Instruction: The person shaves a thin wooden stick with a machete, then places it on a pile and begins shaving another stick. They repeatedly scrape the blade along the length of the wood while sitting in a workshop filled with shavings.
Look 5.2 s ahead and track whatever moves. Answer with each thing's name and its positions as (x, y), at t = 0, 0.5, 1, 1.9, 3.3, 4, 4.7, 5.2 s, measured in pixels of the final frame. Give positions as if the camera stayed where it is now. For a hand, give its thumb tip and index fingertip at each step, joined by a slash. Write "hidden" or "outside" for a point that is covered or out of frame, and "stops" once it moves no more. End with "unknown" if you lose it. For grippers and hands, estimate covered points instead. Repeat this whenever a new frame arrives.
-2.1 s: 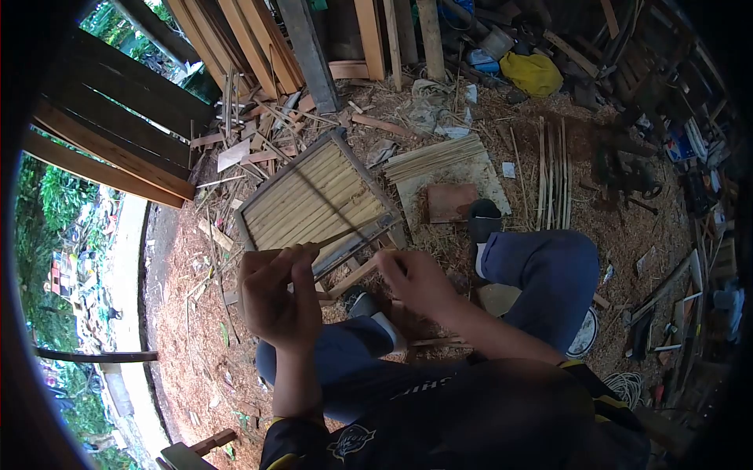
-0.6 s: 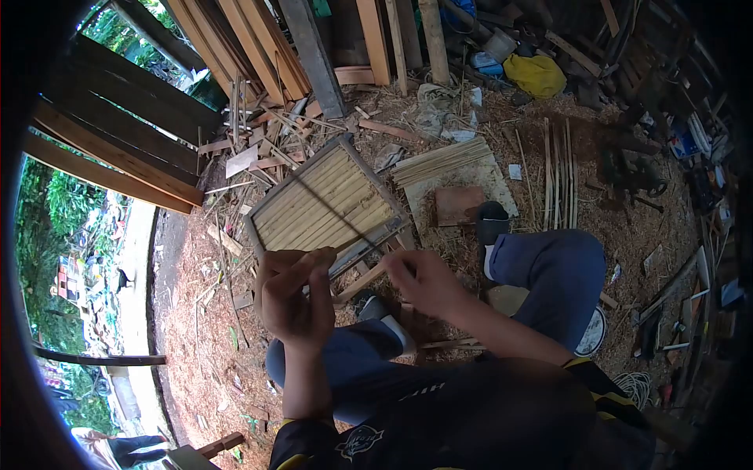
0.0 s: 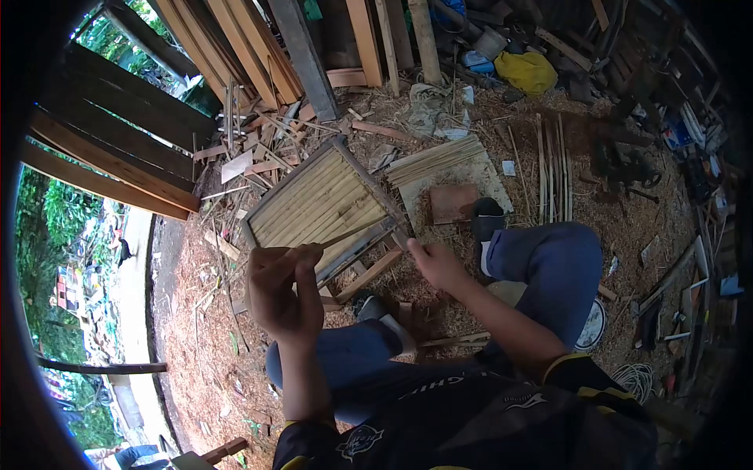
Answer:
machete with black handle: (392, 226) (377, 221) (388, 220) (380, 221) (377, 229) (397, 224) (408, 227) (411, 225)
left hand: (303, 260)/(292, 253) (301, 260)/(295, 253) (300, 256)/(296, 252) (294, 256)/(291, 254) (302, 258)/(302, 262) (293, 255)/(292, 251) (291, 254)/(290, 247) (285, 251)/(283, 243)
right hand: (408, 243)/(420, 269) (400, 245)/(415, 271) (406, 242)/(418, 266) (402, 243)/(420, 268) (397, 249)/(414, 273) (416, 245)/(433, 267) (424, 246)/(444, 269) (430, 241)/(448, 270)

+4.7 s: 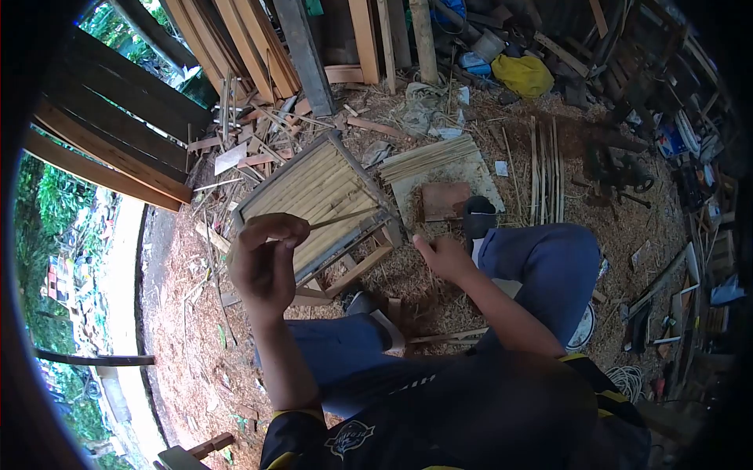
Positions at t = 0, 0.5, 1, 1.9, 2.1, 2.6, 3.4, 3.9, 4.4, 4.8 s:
machete with black handle: (400, 220) (403, 218) (403, 216) (380, 217) (390, 221) (402, 221) (387, 216) stops
thin shaved bamboo stick: (318, 224) (311, 222) (309, 221) (313, 217) (309, 212) (303, 207) (280, 193) (270, 184) (265, 181) (274, 177)
left hand: (285, 236)/(284, 227) (278, 232)/(276, 224) (275, 230)/(273, 221) (263, 224)/(271, 217) (255, 219)/(268, 210) (246, 209)/(261, 203) (222, 172)/(243, 177) (220, 160)/(240, 166) (223, 160)/(237, 161) (234, 153)/(244, 149)
right hand: (416, 239)/(435, 263) (421, 235)/(439, 264) (421, 233)/(439, 255) (399, 236)/(412, 262) (403, 236)/(417, 262) (412, 234)/(428, 264) (405, 232)/(419, 262) (401, 224)/(419, 251) (407, 229)/(419, 259) (403, 227)/(414, 259)

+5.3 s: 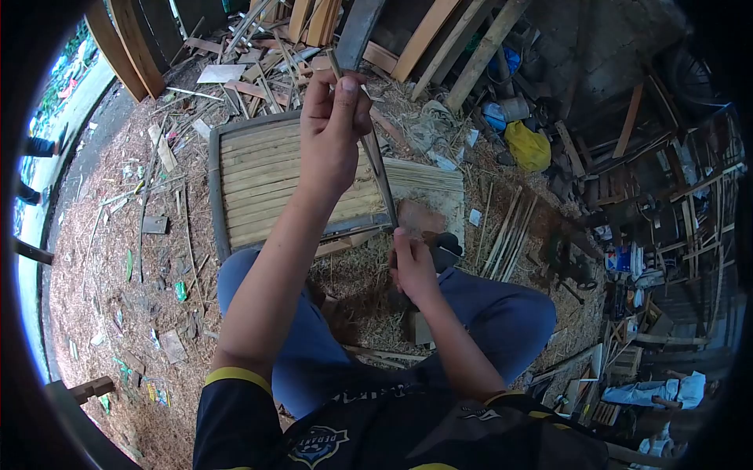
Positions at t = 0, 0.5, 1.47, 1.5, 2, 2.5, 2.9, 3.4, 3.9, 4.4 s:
machete with black handle: (389, 204) (394, 211) (394, 223) (394, 222) (386, 218) (399, 233) (362, 196) (332, 194) (348, 209) (348, 209)
thin shaved bamboo stick: (359, 132) (364, 135) (349, 146) (350, 147) (340, 152) (330, 161) (260, 165) (286, 173) (331, 150) (465, 159)
left hand: (347, 80)/(359, 81) (358, 82)/(368, 84) (323, 93)/(336, 89) (322, 94)/(335, 90) (305, 110)/(331, 121) (280, 126)/(309, 132) (180, 98)/(197, 91) (220, 90)/(230, 88) (275, 86)/(289, 84) (424, 117)/(427, 121)
right hand: (400, 230)/(395, 263) (406, 237)/(402, 271) (406, 248)/(405, 280) (406, 248)/(407, 280) (402, 248)/(402, 279) (405, 254)/(401, 284) (377, 225)/(392, 229) (359, 220)/(363, 202) (381, 219)/(377, 217) (514, 219)/(514, 216)

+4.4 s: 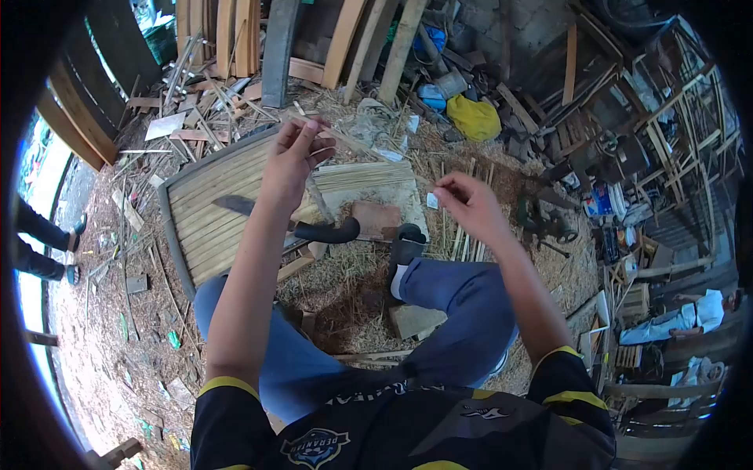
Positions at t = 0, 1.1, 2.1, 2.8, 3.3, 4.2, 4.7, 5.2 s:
machete with black handle: (286, 223) (286, 223) (286, 223) (286, 223) (286, 223) (286, 223) (281, 220) (334, 213)
thin shaved bamboo stick: (365, 149) (376, 170) (376, 178) hidden hidden hidden hidden hidden
rough bamboo stick: (444, 201) (444, 201) (444, 201) (441, 196) (463, 184) (342, 85) (202, 147) (220, 148)
left hand: (311, 123)/(317, 125) (343, 174)/(341, 170) (361, 189)/(362, 174) (419, 202)/(415, 198) (435, 184)/(429, 181) (392, 113)/(398, 105) (200, 165)/(203, 147) (213, 171)/(214, 153)
right hand: (438, 192)/(438, 190) (403, 174)/(401, 174) (400, 182)/(399, 173) (445, 223)/(449, 222) (473, 215)/(481, 208) (461, 209)/(459, 200) (315, 245)/(321, 225) (353, 250)/(364, 239)

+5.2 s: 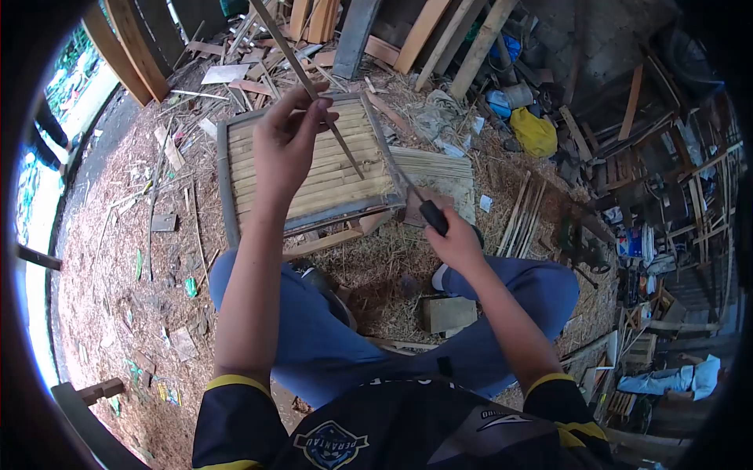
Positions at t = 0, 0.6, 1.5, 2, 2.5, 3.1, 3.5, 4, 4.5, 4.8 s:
machete with black handle: (412, 188) (453, 195) (446, 206) (437, 208) (441, 200) (478, 186) (508, 168) (556, 132) (550, 135) (531, 164)
rough bamboo stick: (312, 92) (398, 122) (392, 136) (380, 125) (384, 124) (389, 112) (409, 166) (470, 168) (449, 120) (430, 107)
left hand: (322, 104)/(326, 86) (405, 149)/(409, 139) (408, 128)/(379, 83) (377, 103)/(378, 83) (389, 103)/(396, 88) (388, 85)/(397, 80) (342, 88)/(321, 97) (452, 151)/(458, 131) (453, 115)/(454, 105) (439, 86)/(430, 73)
right hand: (428, 228)/(439, 220) (458, 236)/(459, 235) (453, 249)/(453, 249) (446, 251)/(445, 251) (447, 247)/(448, 248) (462, 236)/(470, 231) (487, 225)/(497, 219) (531, 193)/(544, 186) (541, 177)/(533, 170) (529, 197)/(520, 197)

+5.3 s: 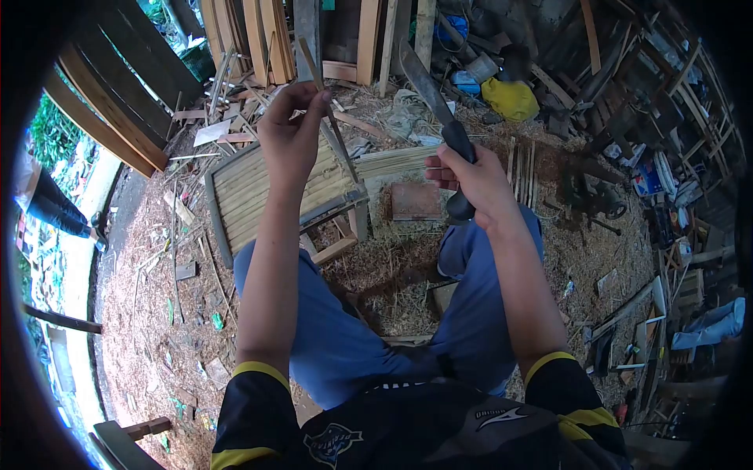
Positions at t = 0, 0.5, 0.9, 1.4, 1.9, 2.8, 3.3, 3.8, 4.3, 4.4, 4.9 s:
machete with black handle: (445, 116) (440, 117) (435, 119) (408, 128) (386, 136) (294, 177) (307, 183) (296, 196) (310, 190) (294, 196) (361, 190)
rough bamboo stick: (328, 110) (333, 118) (332, 118) (320, 119) (305, 123) (300, 182) (303, 192) (303, 200) (296, 191) (301, 190) (313, 173)
left hand: (324, 95)/(317, 89) (330, 102)/(323, 97) (328, 103)/(321, 99) (317, 105)/(285, 67) (302, 111)/(271, 67) (259, 189)/(254, 176) (274, 202)/(260, 192) (278, 208)/(263, 201) (266, 201)/(251, 192) (272, 200)/(260, 191) (268, 178)/(259, 170)
right hand: (440, 148)/(438, 153) (438, 149)/(436, 156) (434, 153)/(430, 158) (409, 166)/(408, 170) (390, 178)/(391, 182) (314, 234)/(326, 221) (328, 229)/(339, 229) (334, 237)/(345, 243) (342, 227)/(356, 235) (340, 233)/(354, 238) (378, 219)/(384, 227)

